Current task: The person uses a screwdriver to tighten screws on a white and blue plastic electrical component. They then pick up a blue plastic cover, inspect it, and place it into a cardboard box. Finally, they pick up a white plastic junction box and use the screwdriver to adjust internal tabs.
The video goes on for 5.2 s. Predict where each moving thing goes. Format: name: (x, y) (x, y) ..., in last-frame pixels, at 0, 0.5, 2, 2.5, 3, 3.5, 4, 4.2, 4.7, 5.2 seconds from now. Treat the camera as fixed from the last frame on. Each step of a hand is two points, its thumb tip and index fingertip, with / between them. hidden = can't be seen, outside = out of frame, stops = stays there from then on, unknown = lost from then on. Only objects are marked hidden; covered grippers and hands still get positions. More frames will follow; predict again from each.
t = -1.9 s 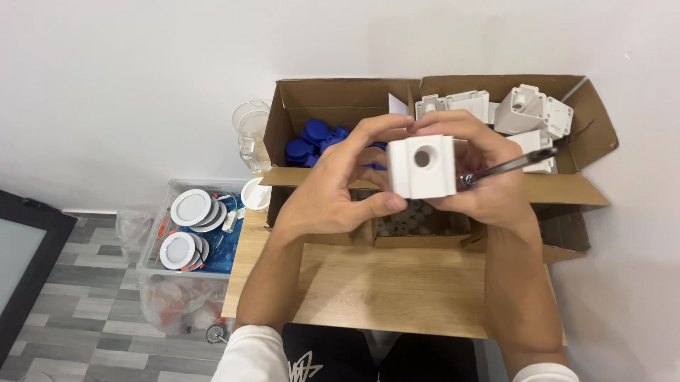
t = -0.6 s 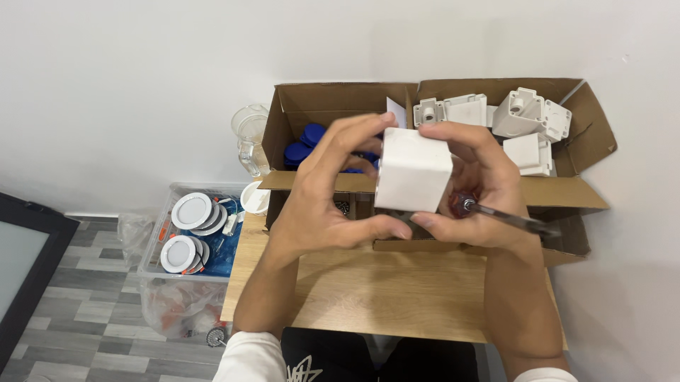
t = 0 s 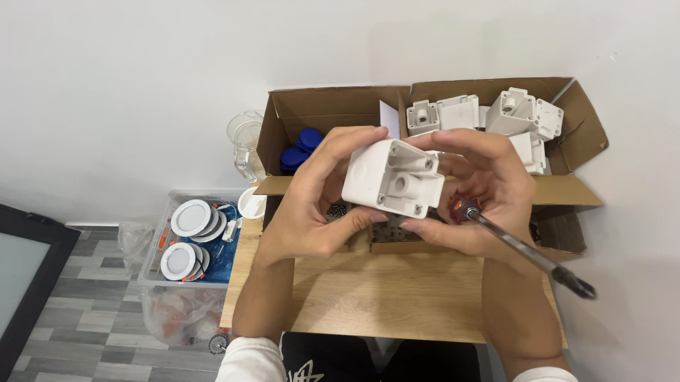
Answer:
white plastic junction box: (393, 178) (388, 201) (402, 187) (403, 189) (403, 189) (402, 190) (401, 189) (397, 194) (397, 181) (400, 183)
screwdriver with orange-red handle: (480, 220) (485, 233) (446, 198) (446, 197) (447, 197) (447, 197) (447, 196) (453, 202) (419, 210) (436, 205)
left hand: (387, 212)/(381, 134) (391, 225)/(384, 169) (417, 188)/(388, 176) (417, 191)/(392, 177) (420, 192)/(393, 178) (417, 192)/(392, 179) (416, 197)/(391, 178) (418, 201)/(385, 177) (406, 192)/(374, 152) (402, 183)/(384, 166)
right hand: (403, 223)/(441, 143) (401, 239)/(430, 161) (402, 192)/(408, 154) (400, 190)/(408, 156) (400, 192)/(409, 156) (399, 191)/(409, 157) (404, 190)/(407, 157) (408, 196)/(404, 158) (382, 208)/(382, 133) (384, 207)/(384, 136)

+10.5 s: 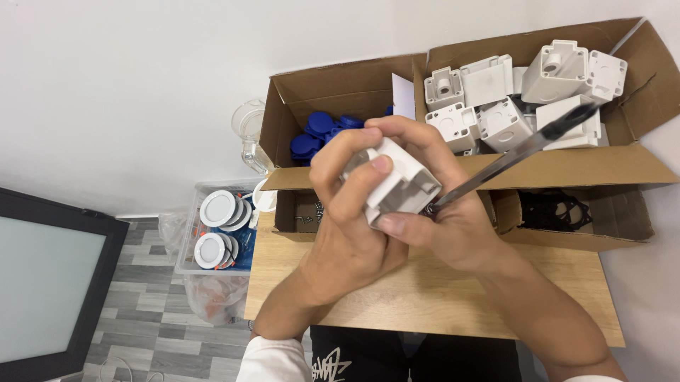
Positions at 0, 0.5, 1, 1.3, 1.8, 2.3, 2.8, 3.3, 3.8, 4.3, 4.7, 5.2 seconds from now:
screwdriver with orange-red handle: (448, 197) (453, 220) (454, 218) (453, 217) (453, 218) (453, 218) (455, 220) (455, 218) (454, 213) stops
left hand: (397, 195)/(379, 168) (410, 201)/(380, 155) (399, 202)/(380, 166) (396, 199)/(379, 167) (398, 202)/(380, 166) (401, 201)/(381, 169) (405, 204)/(383, 171) (411, 203)/(386, 169) (414, 198)/(388, 167) (412, 201)/(392, 164) (424, 200)/(391, 169) (402, 198)/(387, 167)

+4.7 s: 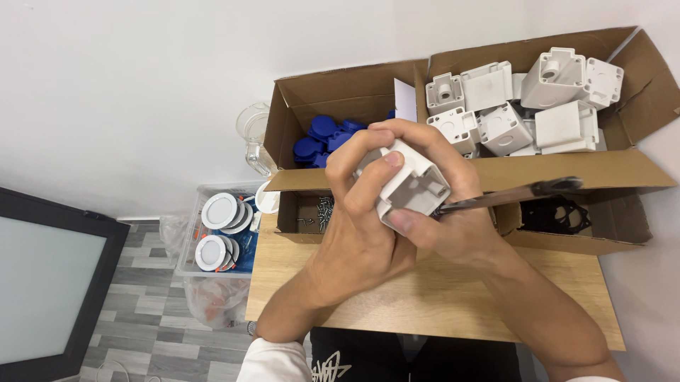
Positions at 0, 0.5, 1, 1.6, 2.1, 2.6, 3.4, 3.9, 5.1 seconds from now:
white plastic junction box: (407, 185) (406, 186) (406, 186) (386, 207) (404, 196) (413, 197) stops
screwdriver with orange-red handle: (455, 206) (455, 208) (454, 208) (478, 215) (477, 224) (477, 220) (471, 218) stops
left hand: (426, 198)/(395, 165) (404, 196)/(390, 164) (408, 197)/(390, 164) (424, 217)/(352, 200) (417, 223)/(380, 156) (408, 200)/(398, 174) (416, 205)/(402, 179) (407, 204)/(401, 181) (406, 201)/(399, 182)
right hand: (392, 210)/(382, 129) (397, 209)/(382, 128) (397, 208)/(380, 130) (425, 214)/(375, 136) (418, 209)/(372, 128) (424, 207)/(381, 147) (418, 211)/(384, 154) (419, 209)/(383, 154) (425, 204)/(382, 156)

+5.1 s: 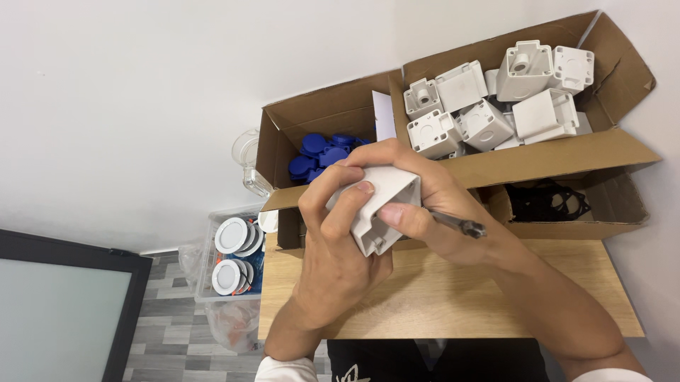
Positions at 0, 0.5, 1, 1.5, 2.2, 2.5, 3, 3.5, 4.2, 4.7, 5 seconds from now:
screwdriver with orange-red handle: (436, 216) (435, 213) (434, 216) (434, 216) (434, 231) stops
left hand: (380, 208)/(363, 191) (381, 208)/(361, 191) (379, 209)/(361, 190) (381, 210)/(363, 190) (386, 213)/(363, 192) stops
right hand: (388, 208)/(349, 168) (387, 206)/(350, 170) (386, 210)/(347, 171) (384, 213)/(347, 170) (381, 220)/(350, 169) (384, 231)/(348, 172) (384, 216)/(349, 173) (383, 215)/(351, 173) (381, 219)/(349, 172) (392, 209)/(349, 172) (386, 219)/(349, 173)

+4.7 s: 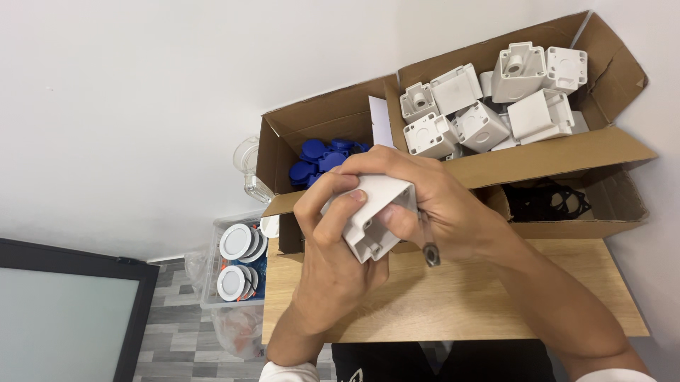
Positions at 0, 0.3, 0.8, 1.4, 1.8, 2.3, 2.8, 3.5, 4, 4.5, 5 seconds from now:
white plastic junction box: (376, 214) (377, 214) (376, 214) (367, 207) (333, 232) (331, 239) (341, 243) (342, 248) (342, 252) (340, 256) (336, 253)
screwdriver with orange-red handle: (425, 225) (428, 229) (423, 232) (432, 216) (550, 191) (457, 258) (427, 279) (421, 281) (424, 285) (424, 288) (423, 294)
left hand: (383, 218)/(356, 197) (383, 217)/(356, 198) (378, 216)/(355, 195) (375, 221)/(346, 188) (378, 248)/(301, 214) (359, 230)/(297, 237) (349, 238)/(320, 223) (357, 237)/(323, 231) (368, 239)/(324, 235) (363, 237)/(319, 239) (354, 240)/(315, 240)
right hand: (381, 208)/(342, 174) (377, 218)/(342, 175) (374, 218)/(342, 174) (388, 198)/(347, 148) (492, 156)/(474, 144) (388, 256)/(391, 217) (383, 231)/(369, 215) (380, 232)/(365, 225) (377, 237)/(362, 233) stops

